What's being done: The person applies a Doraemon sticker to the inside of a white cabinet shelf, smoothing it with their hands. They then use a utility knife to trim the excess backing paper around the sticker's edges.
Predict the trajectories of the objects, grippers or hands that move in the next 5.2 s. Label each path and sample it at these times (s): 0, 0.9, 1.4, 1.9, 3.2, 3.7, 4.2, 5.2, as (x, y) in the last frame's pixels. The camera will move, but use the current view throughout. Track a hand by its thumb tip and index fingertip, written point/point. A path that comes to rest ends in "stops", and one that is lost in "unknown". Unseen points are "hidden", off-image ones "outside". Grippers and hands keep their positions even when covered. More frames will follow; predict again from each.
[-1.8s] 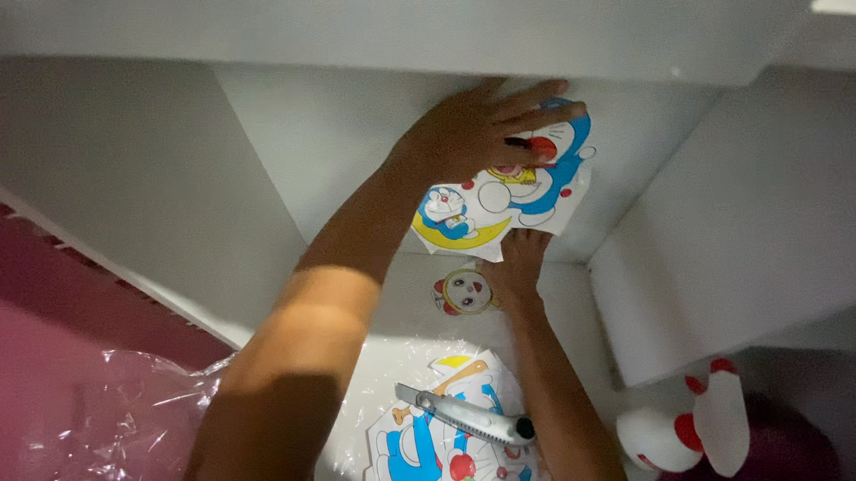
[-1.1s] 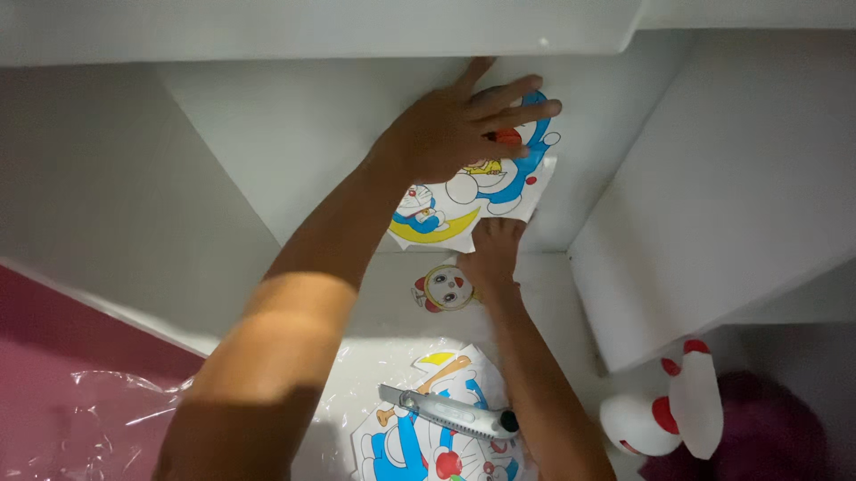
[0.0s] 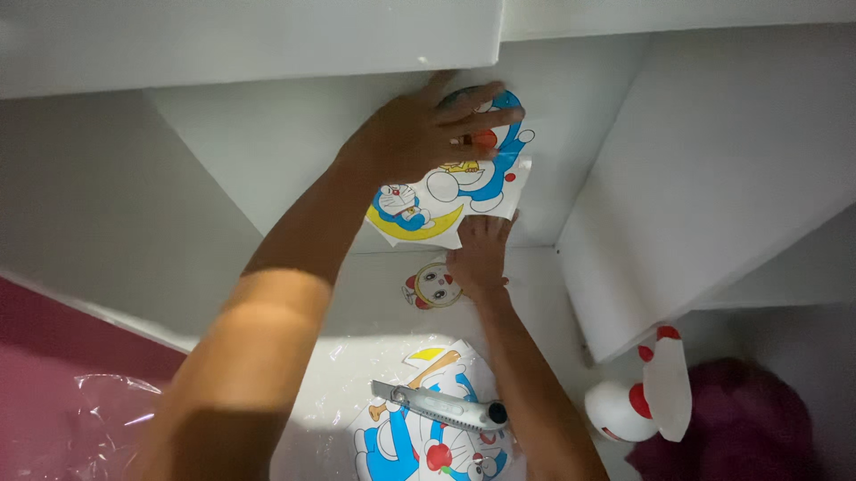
Doraemon and moon sticker sheet: (452, 175) (448, 173) (446, 177) (447, 180) (445, 178) (441, 173) (440, 172) (436, 168)
left hand: (437, 157)/(497, 155) (392, 172)/(469, 155) (401, 172)/(468, 156) (485, 140)/(522, 44) (457, 150)/(486, 76) (452, 144)/(483, 73) (465, 142)/(488, 64) (503, 130)/(499, 52)
right hand: (449, 249)/(457, 213) (445, 252)/(454, 215) (447, 267)/(461, 222) (430, 268)/(445, 216) (437, 269)/(447, 223) (432, 261)/(435, 207) (437, 258)/(441, 202) (438, 257)/(453, 202)

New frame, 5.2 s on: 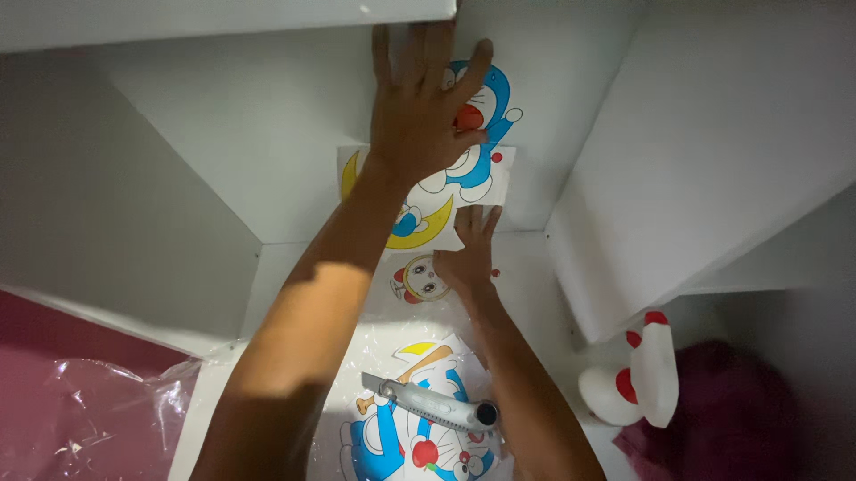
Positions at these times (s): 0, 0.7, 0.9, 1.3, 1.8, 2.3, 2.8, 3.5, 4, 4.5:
Doraemon and moon sticker sheet: (433, 163) (432, 158) (431, 156) (427, 153) (432, 155) (429, 156) (431, 155) (428, 144) stops
left hand: (500, 125)/(495, 44) (506, 127)/(498, 38) (507, 127)/(497, 37) (498, 125)/(490, 35) (468, 135)/(480, 46) (505, 126)/(495, 40) (467, 138)/(477, 52) (429, 130)/(451, 69) (437, 136)/(458, 68) (461, 136)/(471, 65)
right hand: (434, 255)/(451, 199) (428, 248)/(453, 197) (423, 245)/(432, 203) (421, 239)/(428, 202) (432, 255)/(432, 262) (431, 245)/(436, 205) (421, 238)/(422, 225) (427, 236)/(432, 200) stops

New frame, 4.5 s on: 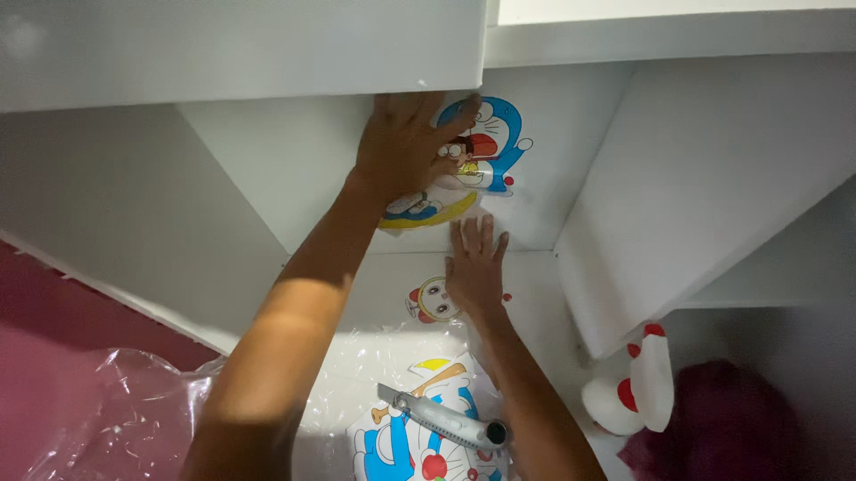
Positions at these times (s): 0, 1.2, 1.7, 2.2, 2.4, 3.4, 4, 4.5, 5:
Doraemon and moon sticker sheet: (453, 171) (460, 179) (462, 182) (456, 179) (467, 182) (479, 184) (477, 184) (479, 185) (472, 188)
left hand: (482, 165)/(493, 102) (401, 220)/(383, 195) (438, 202)/(426, 205) (449, 208)/(426, 225) (470, 213)/(450, 225) (489, 228)/(478, 220) (478, 221)/(481, 229) (481, 226)/(483, 233) (480, 231)/(481, 241)
right hand: (446, 257)/(452, 218) (477, 244)/(469, 213) (477, 251)/(471, 222) (515, 153)/(606, 94) (514, 160)/(577, 80) (485, 168)/(575, 87) (498, 169)/(583, 90) (538, 172)/(585, 97) (507, 147)/(548, 128)

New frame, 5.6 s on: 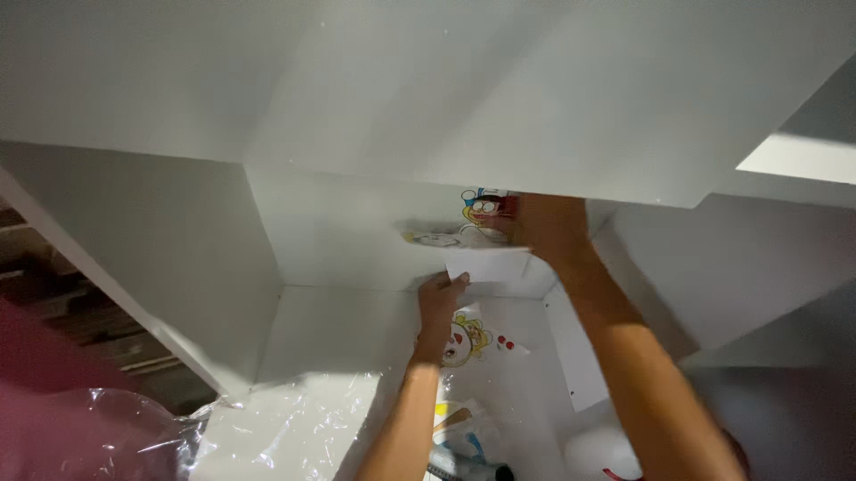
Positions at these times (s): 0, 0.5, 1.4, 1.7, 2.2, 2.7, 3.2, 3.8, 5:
left hand: (472, 276)/(469, 282) (473, 284)/(466, 287) (466, 267)/(449, 286) (459, 272)/(444, 286) (438, 261)/(428, 250) (437, 273)/(453, 282) (440, 284)/(459, 288) (442, 282)/(456, 286) (444, 279)/(457, 284)
right hand: (503, 197)/(536, 192) (507, 205)/(536, 203) (526, 209)/(550, 212) (532, 209)/(555, 216) (528, 210)/(552, 223) (521, 235)/(540, 218) (522, 235)/(542, 225) (528, 227)/(550, 228) (527, 218)/(550, 221)

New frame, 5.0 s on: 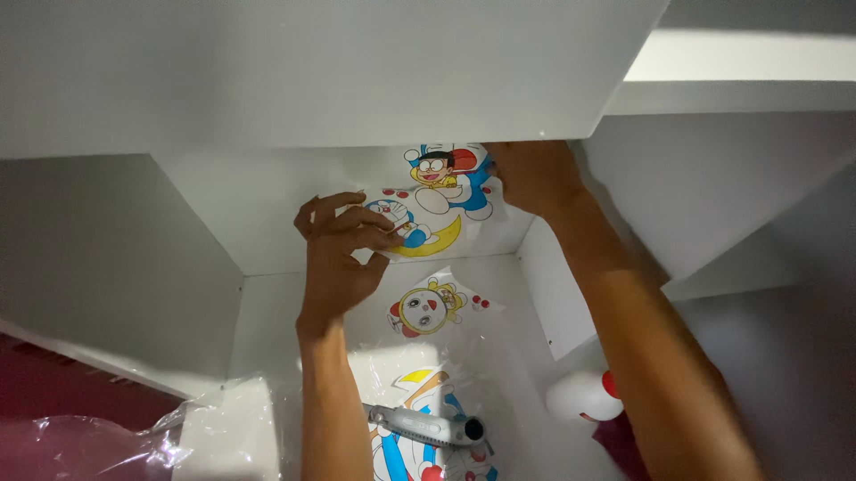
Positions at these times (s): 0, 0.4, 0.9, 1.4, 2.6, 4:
right hand: (472, 171)/(497, 171) (474, 177)/(492, 165) (474, 161)/(493, 159) (468, 166)/(496, 174) (473, 161)/(498, 163) (456, 174)/(477, 149)

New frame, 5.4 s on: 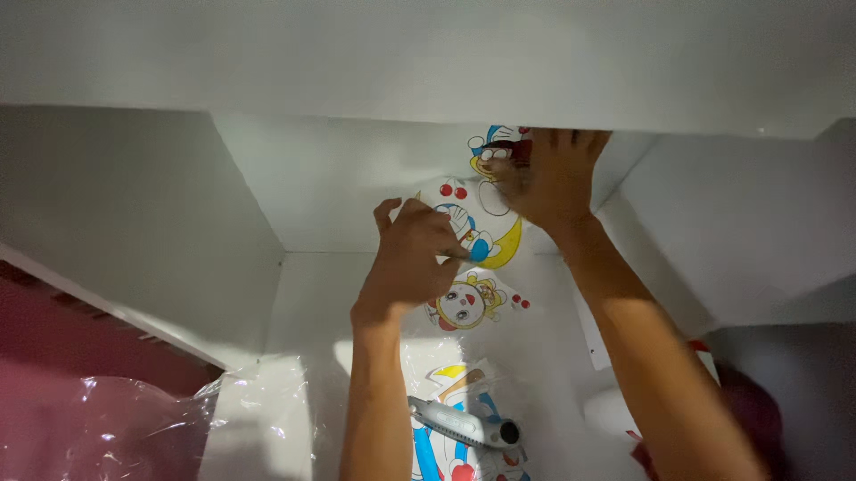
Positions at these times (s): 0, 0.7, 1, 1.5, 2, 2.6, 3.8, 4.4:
left hand: (454, 261)/(460, 271) (454, 267)/(461, 270) (456, 268)/(462, 268) (449, 257)/(459, 264) (447, 261)/(458, 262) (452, 260)/(457, 262) (507, 162)/(559, 109) (516, 181)/(570, 94)
right hand: (486, 163)/(529, 141) (474, 152)/(526, 123) (473, 153)/(523, 137) (489, 159)/(526, 137) (524, 162)/(540, 139) (487, 154)/(536, 130) (529, 305)/(547, 259) (508, 347)/(499, 307)

